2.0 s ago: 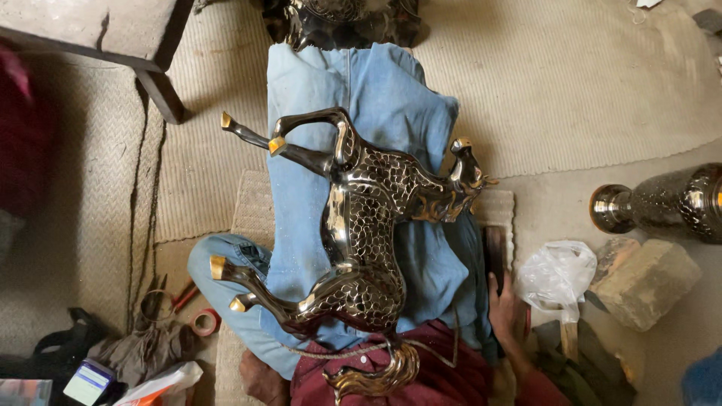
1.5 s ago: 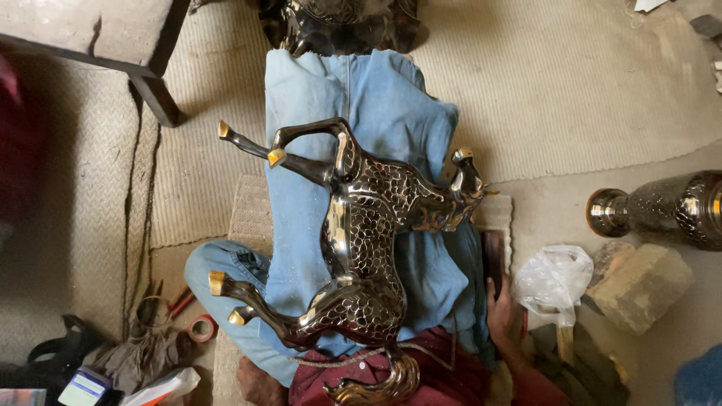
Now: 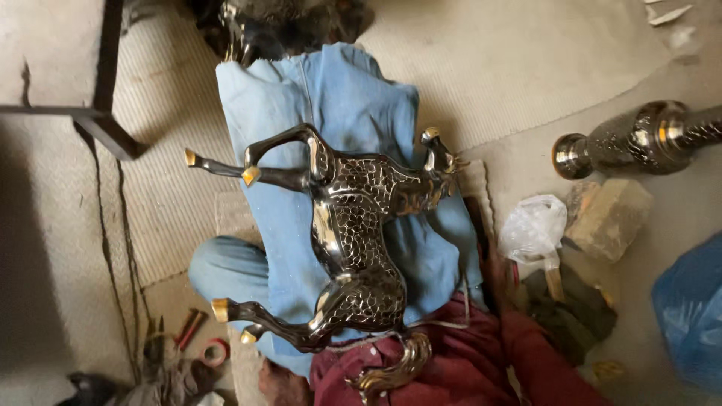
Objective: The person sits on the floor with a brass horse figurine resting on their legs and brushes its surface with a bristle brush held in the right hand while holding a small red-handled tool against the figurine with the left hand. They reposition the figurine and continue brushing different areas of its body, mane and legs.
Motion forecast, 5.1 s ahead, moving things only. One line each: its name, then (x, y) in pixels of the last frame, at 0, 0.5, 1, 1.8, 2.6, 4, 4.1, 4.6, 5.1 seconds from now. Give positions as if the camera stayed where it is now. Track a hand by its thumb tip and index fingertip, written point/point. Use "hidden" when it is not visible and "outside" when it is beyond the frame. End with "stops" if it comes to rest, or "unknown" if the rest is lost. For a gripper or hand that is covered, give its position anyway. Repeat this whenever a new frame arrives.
small red-handled metal chisel: hidden hidden hidden hidden (331, 353) (184, 94) (181, 97) (317, 226) (327, 236)
left hand: (299, 324)/(273, 326) (283, 322)/(266, 325) (270, 326)/(260, 332) (215, 325)/(225, 324) (333, 331)/(353, 345) (232, 72)/(226, 110) (212, 67)/(217, 78) (330, 237)/(319, 213) (346, 238)/(330, 218)
right hand: (468, 220)/(485, 210) (469, 219)/(484, 211) (466, 223)/(479, 205) (471, 167)/(476, 152) (384, 93)/(382, 84) (405, 384)/(392, 374) (405, 367)/(392, 358) (473, 243)/(471, 219) (484, 226)/(482, 205)

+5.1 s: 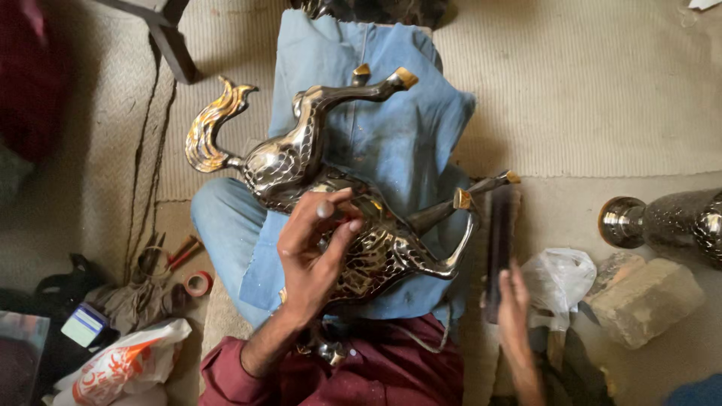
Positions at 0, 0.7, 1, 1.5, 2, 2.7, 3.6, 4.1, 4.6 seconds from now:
dark wooden mallet stick: (499, 254) hidden (456, 83) (412, 88) (407, 96) (412, 94) (428, 105) (444, 80) (424, 76)
small red-handled metal chisel: (336, 211) (345, 221) (348, 219) (349, 221) (353, 219) (355, 230) (356, 233) (353, 227) (353, 225)
left hand: (355, 220)/(345, 194) (356, 234)/(338, 202) (359, 232)/(341, 197) (361, 236)/(342, 201) (363, 238)/(345, 200) (365, 237)/(345, 204) (359, 240)/(351, 214) (358, 241)/(347, 210) (358, 240)/(348, 209)
right hand: (501, 263)/(508, 242) (509, 241)/(533, 191) (476, 222)/(487, 135) (480, 199)/(471, 105) (482, 198)/(414, 160) (492, 211)/(422, 154) (481, 213)/(434, 150) (498, 197)/(502, 100) (500, 206)/(436, 161)

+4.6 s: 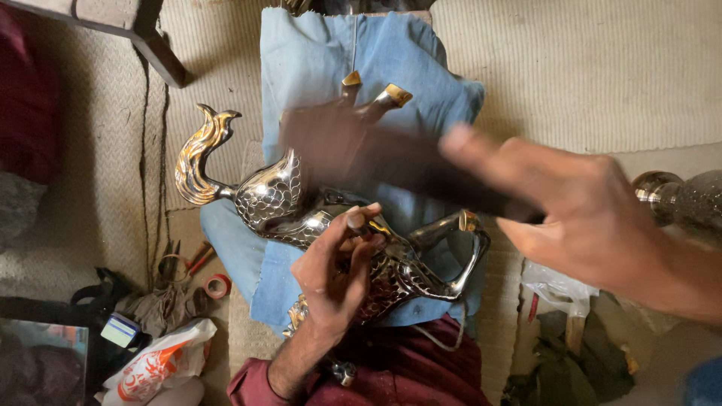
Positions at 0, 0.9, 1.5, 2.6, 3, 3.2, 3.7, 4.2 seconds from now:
dark wooden mallet stick: (406, 161) (614, 196) (571, 197) (387, 217) (388, 219) (357, 218) (386, 220) (370, 223)
small red-handled metal chisel: (361, 228) (286, 230) (317, 230) hidden hidden hidden hidden hidden
left hand: (367, 242)/(353, 213) (318, 237)/(276, 217) (338, 235)/(301, 218) (346, 246)/(323, 229) (347, 245)/(327, 228) (344, 244)/(326, 232) (349, 245)/(332, 230) (349, 250)/(329, 234)
right hand: (514, 200)/(443, 161) (517, 240)/(554, 195) (505, 285)/(556, 242) (505, 226)/(405, 197) (513, 237)/(408, 206) (490, 223)/(402, 190) (510, 223)/(400, 197) (500, 224)/(394, 186)

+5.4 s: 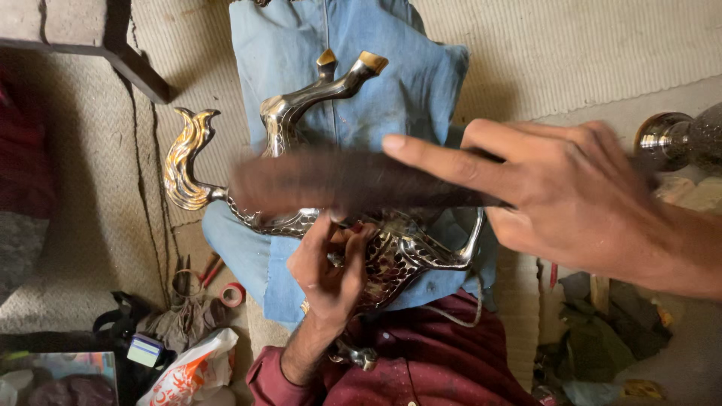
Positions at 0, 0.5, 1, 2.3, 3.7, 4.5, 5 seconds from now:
dark wooden mallet stick: (378, 183) (383, 179) (389, 187) (412, 189) (384, 155) (425, 157) (410, 157)
small red-handled metal chisel: (346, 222) (351, 221) (354, 225) (358, 227) (360, 214) (379, 214) (363, 218)
left hand: (357, 232)/(335, 212) (359, 230)/(340, 204) (362, 225)/(350, 211) (364, 230)/(352, 217) (367, 229)/(350, 203) (383, 230)/(369, 204) (376, 224)/(354, 202)
right hand: (506, 185)/(403, 147) (504, 179)/(407, 144) (491, 180)/(416, 151) (511, 188)/(424, 156) (496, 197)/(417, 117) (523, 181)/(463, 113) (541, 178)/(464, 113)

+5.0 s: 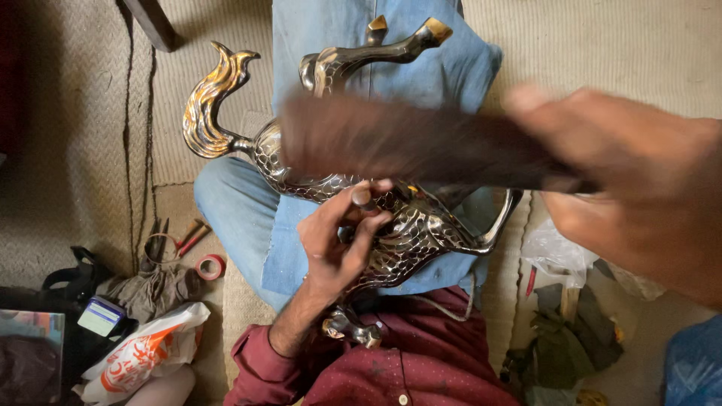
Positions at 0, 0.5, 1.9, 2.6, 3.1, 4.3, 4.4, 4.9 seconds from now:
dark wooden mallet stick: (434, 144) (422, 169) (621, 222) (484, 183) (328, 224) (344, 159) (388, 185) (361, 165)
small red-handled metal chisel: (367, 203) (370, 208) (315, 208) (314, 219) hidden (320, 213) (322, 212) (331, 206)
left hand: (378, 211)/(362, 185) (382, 209)/(365, 196) (342, 217)/(302, 198) (331, 222)/(300, 211) (329, 237)/(292, 231) (339, 213)/(323, 208) (338, 214)/(323, 200) (342, 210)/(326, 207)
right hand: (553, 184)/(504, 106) (541, 186)/(456, 136) (527, 216)/(610, 192) (492, 236)/(555, 174) (475, 203)/(457, 193) (482, 194)/(406, 120) (481, 168)/(386, 154) (494, 182)/(407, 115)

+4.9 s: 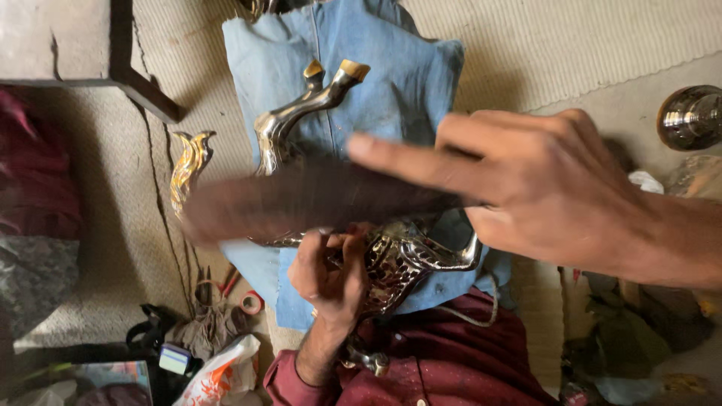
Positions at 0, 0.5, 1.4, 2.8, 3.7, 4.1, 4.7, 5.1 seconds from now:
dark wooden mallet stick: (338, 197) (331, 149) (349, 166) (387, 177) (400, 198) (630, 222) (608, 227) (597, 149)
small red-handled metal chisel: (338, 230) (341, 224) (341, 222) (341, 224) (326, 242) (322, 232) (316, 218) (312, 207)
left hand: (351, 230)/(333, 232) (351, 231)/(329, 215) (354, 228)/(330, 207) (353, 232)/(331, 209) (345, 246)/(324, 230) unknown
right hand: (485, 179)/(364, 143) (458, 183)/(402, 111) (491, 188)/(395, 123) (502, 168)/(399, 136) (522, 193)/(436, 154) (536, 234)/(568, 210) (506, 239)/(519, 222) (535, 232)/(557, 213)

